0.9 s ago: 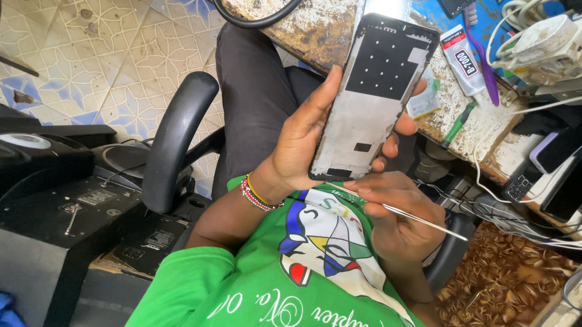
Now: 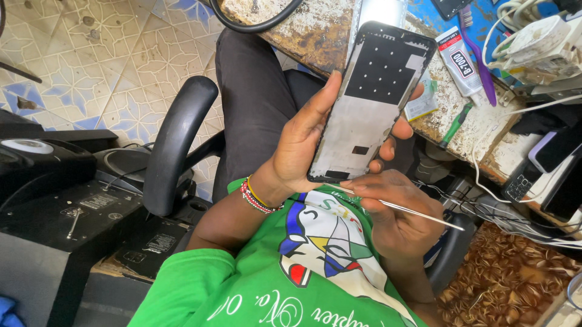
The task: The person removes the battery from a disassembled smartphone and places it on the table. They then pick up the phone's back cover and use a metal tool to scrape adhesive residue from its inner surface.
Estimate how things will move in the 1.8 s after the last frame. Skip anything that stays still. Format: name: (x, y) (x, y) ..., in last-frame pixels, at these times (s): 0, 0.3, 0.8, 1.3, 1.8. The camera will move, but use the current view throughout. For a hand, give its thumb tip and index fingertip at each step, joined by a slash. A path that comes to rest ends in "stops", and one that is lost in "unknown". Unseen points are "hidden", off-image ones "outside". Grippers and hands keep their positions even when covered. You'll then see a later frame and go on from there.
thin metal scraping tool: (396, 206) (394, 200) (404, 203) (408, 201) (410, 200)
right hand: (370, 205)/(358, 196) (367, 197)/(354, 190) (380, 202)/(376, 196) (382, 199)/(377, 194) (383, 197)/(379, 195)

